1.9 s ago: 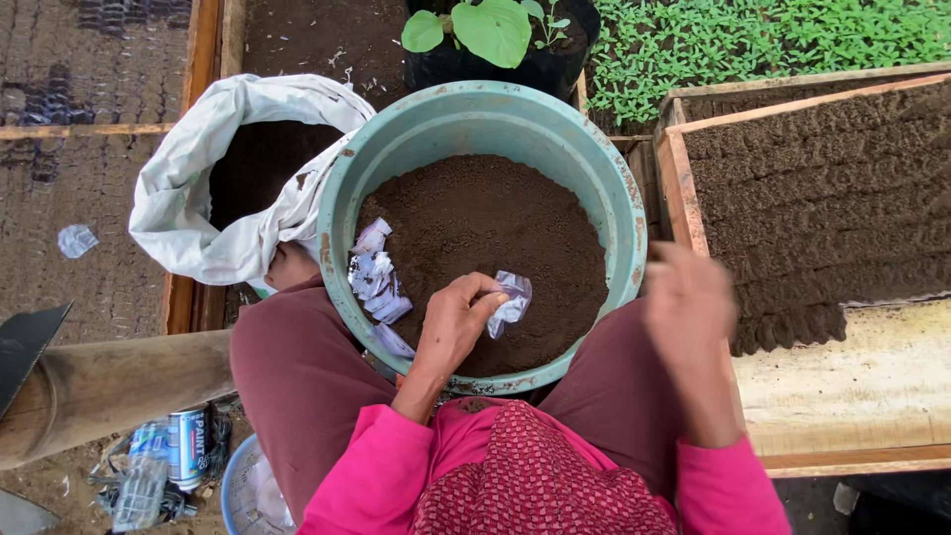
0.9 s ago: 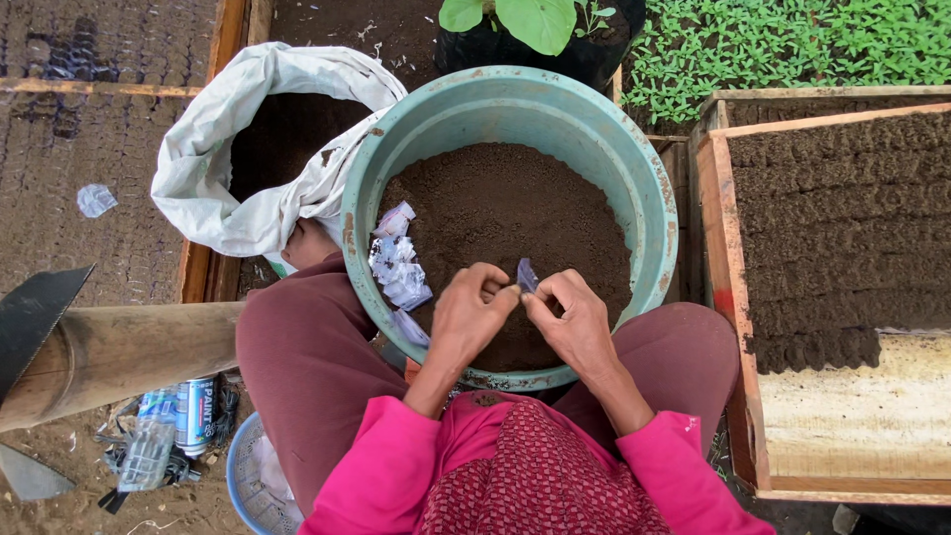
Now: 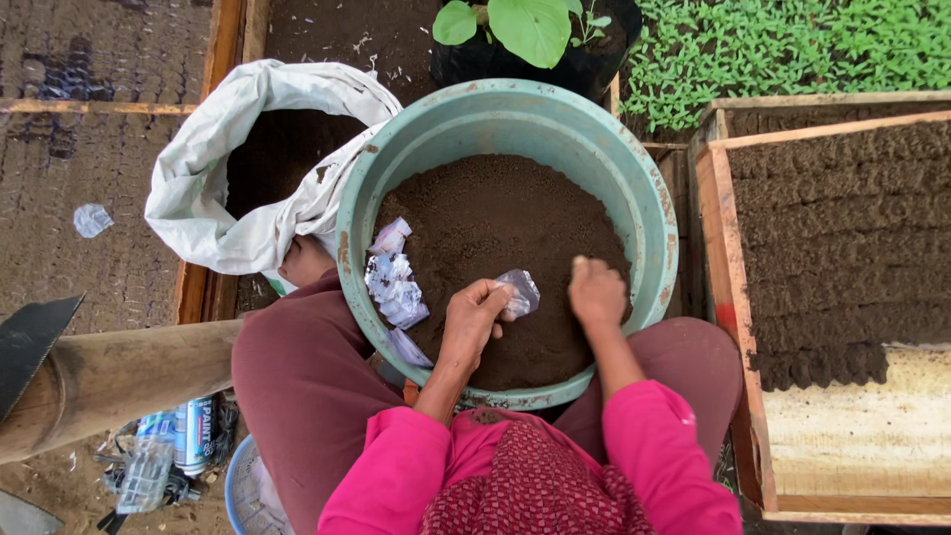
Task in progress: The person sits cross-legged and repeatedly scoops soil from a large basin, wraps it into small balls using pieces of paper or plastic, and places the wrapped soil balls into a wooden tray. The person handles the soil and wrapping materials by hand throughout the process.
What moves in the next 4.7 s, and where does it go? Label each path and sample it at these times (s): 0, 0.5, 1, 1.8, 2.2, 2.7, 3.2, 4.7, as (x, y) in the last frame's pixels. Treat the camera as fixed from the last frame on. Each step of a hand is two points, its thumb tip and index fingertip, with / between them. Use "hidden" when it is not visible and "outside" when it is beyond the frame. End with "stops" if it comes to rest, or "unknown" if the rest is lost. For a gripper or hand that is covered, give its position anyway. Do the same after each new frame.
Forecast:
small purple plastic bag: (517, 293) (513, 290) (508, 291) (500, 294) (496, 273) (490, 272) (492, 281) (573, 292)
left hand: (508, 293)/(513, 295) (505, 291)/(509, 289) (494, 298)/(497, 306) (496, 292)/(489, 273) (477, 270)/(480, 254) (476, 268)/(478, 253) (487, 276)/(490, 262) (456, 284)/(429, 259)
right hand: (581, 260)/(591, 272) (562, 245)/(550, 256) (531, 210)/(516, 218) (518, 288)/(513, 278) (529, 255)/(517, 242) (516, 272)/(507, 260) (503, 275)/(496, 267) (566, 288)/(569, 273)

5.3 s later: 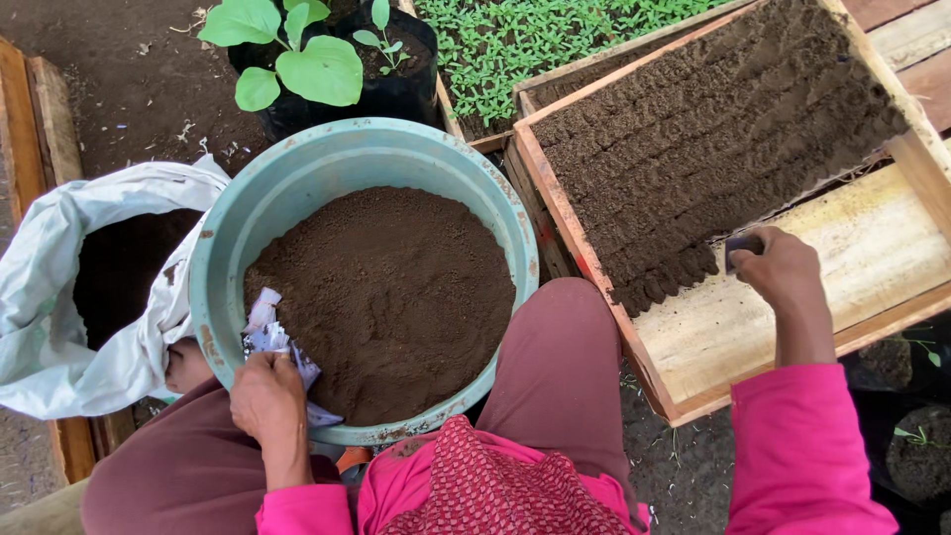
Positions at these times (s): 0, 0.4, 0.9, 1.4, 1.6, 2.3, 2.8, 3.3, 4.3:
small purple plastic bag: (741, 253) (719, 247) hidden hidden hidden hidden hidden hidden hidden
small purple plastic bag: hidden (328, 325) (367, 315) (366, 310) (369, 306) (351, 303) (318, 259) (282, 240) (260, 222)
left hand: (282, 360)/(279, 358) (306, 330)/(309, 325) (356, 317)/(356, 311) (355, 318)/(342, 309) (375, 317)/(374, 315) (338, 304)/(348, 304) (307, 257)/(317, 263) (274, 239)/(285, 241) (243, 225)/(263, 231)
right hand: (738, 257)/(740, 246) (726, 248)/(732, 241) (470, 291)/(459, 278) (373, 312)/(383, 323) (372, 320)/(382, 326) (378, 202)/(384, 208) (324, 215)/(345, 222) (369, 271)/(363, 280) (321, 226)/(327, 218)

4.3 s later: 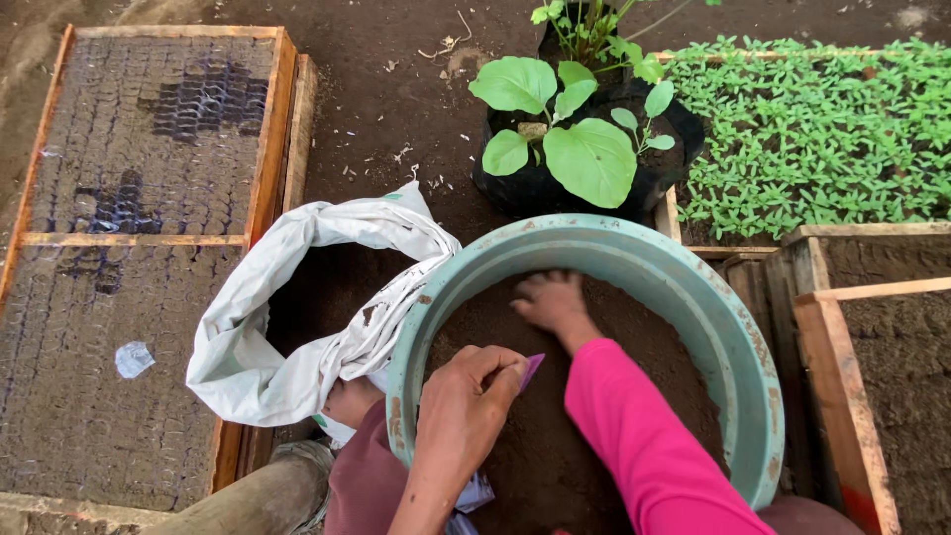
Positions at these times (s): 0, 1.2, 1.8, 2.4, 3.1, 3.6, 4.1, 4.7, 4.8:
small purple plastic bag: (530, 369) (530, 425) (570, 488) (605, 526) outside outside (588, 529) (571, 508) (575, 512)
left hand: (516, 370)/(528, 376) (521, 415)/(532, 419) (571, 477)/(579, 473) (591, 527)/(593, 520) outside/(569, 506) outside/(573, 507) (561, 510)/(568, 483) (550, 487)/(549, 452) (556, 490)/(555, 456)
right hand: (514, 305)/(517, 292) (580, 409)/(577, 407) (628, 433)/(631, 433) (672, 444)/(640, 447) (623, 462)/(609, 468) outside/(590, 512) (611, 521)/(593, 516) outside/(596, 521) outside/(590, 513)

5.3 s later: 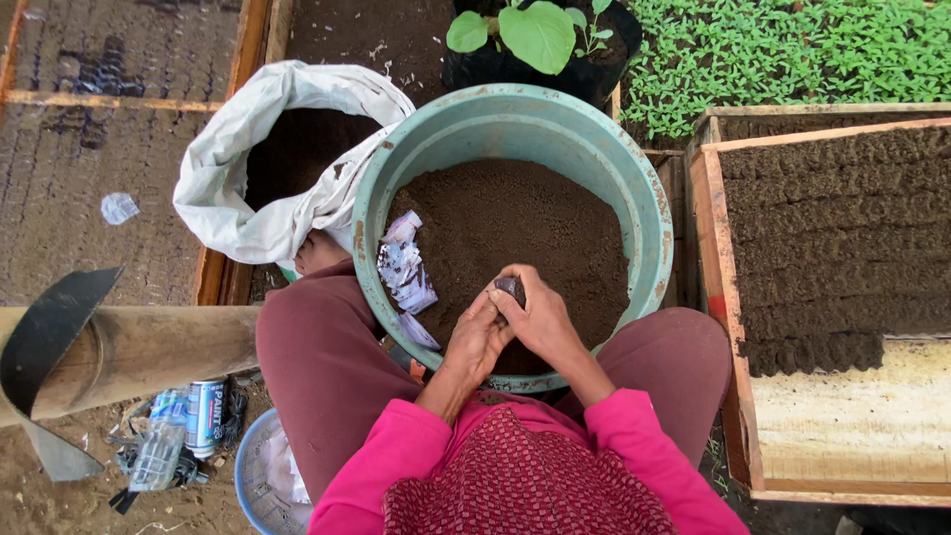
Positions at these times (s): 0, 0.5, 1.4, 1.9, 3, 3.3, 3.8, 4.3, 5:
small purple plastic bag: (508, 293) (630, 283) (900, 350) (893, 342) hidden hidden hidden hidden hidden
small purple plastic bag: hidden hidden (445, 271) (515, 294) (507, 302) (508, 303) (518, 299) (487, 294) (512, 297)
bunch of small plastic bags: hidden hidden hidden (507, 302) (504, 318) (505, 319) (445, 298) (425, 299) (425, 299)
left hand: (494, 297)/(503, 280) (408, 266)/(406, 269) (428, 256)/(434, 261) (511, 305)/(509, 296) (500, 305)/(501, 298) (500, 304)/(502, 296) (466, 289)/(459, 277) (485, 291)/(490, 288) (503, 292)/(504, 287)
right hand: (496, 292)/(503, 272) (626, 281)/(629, 261) (895, 359)/(895, 348) (894, 347)/(904, 340) (530, 307)/(541, 315) (530, 305)/(521, 301) (519, 310)/(530, 319) (509, 344)/(530, 289) (566, 249)/(552, 262)

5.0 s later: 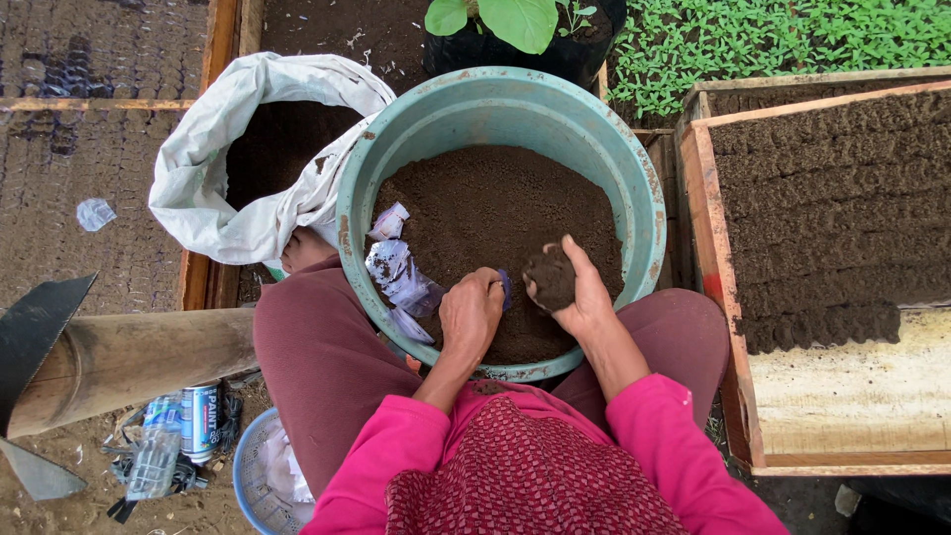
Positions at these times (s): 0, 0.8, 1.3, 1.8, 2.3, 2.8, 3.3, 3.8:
small purple plastic bag: (504, 288) (502, 301) (492, 295) (477, 273) (485, 270) (506, 277) (657, 288) (929, 334)
left hand: (494, 284)/(496, 278) (484, 289)/(481, 285) (486, 293)/(482, 271) (465, 266)/(467, 252) (472, 265)/(475, 253) (495, 284)/(500, 265) (437, 291)/(415, 281) (447, 280)/(448, 281)
right hand: (556, 237)/(543, 250) (507, 224)/(500, 234) (508, 288)/(505, 279) (503, 284)/(502, 263) (500, 269)/(491, 253) (491, 276)/(504, 252) (648, 286)/(654, 265) (925, 334)/(933, 328)

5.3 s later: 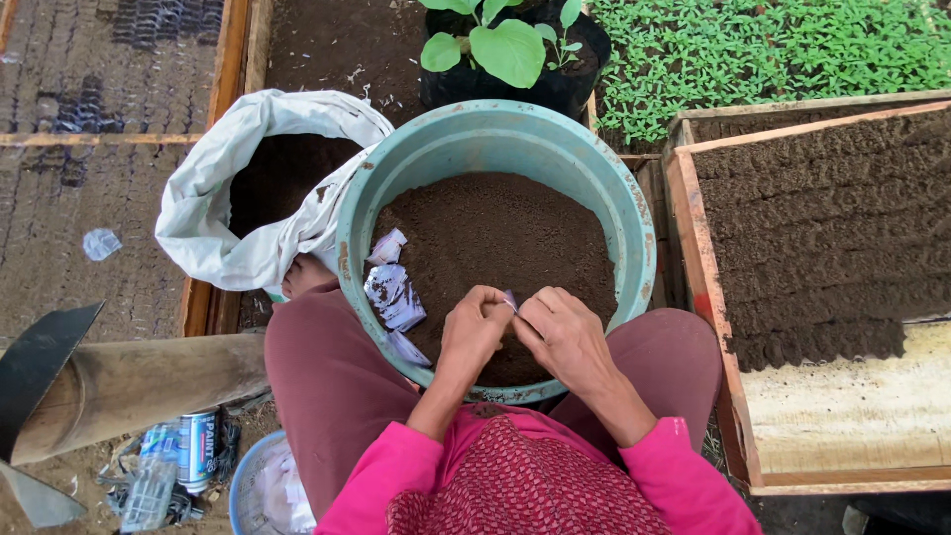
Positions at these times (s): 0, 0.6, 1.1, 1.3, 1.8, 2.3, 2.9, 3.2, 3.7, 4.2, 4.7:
small purple plastic bag: (510, 302) (503, 313) (496, 306) (493, 319) (491, 314) (486, 304) (471, 290) (479, 296) (505, 299) (782, 321) (917, 333)
left hand: (508, 312)/(507, 308) (499, 307)/(500, 304) (490, 302)/(494, 297) (476, 313)/(477, 328) (476, 311)/(478, 294) (464, 300)/(474, 287) (456, 289)/(460, 274) (472, 293)/(477, 281) (480, 300)/(487, 286) (396, 289)/(393, 292) (392, 280)/(387, 279)
right hand: (509, 319)/(529, 326) (531, 294)/(546, 304) (507, 232)/(502, 229) (507, 227)/(491, 237) (491, 283)/(484, 281) (501, 284)/(491, 283) (491, 290)/(484, 278) (492, 289)/(484, 281) (496, 292)/(502, 280) (777, 315)/(777, 296) (919, 348)/(910, 343)

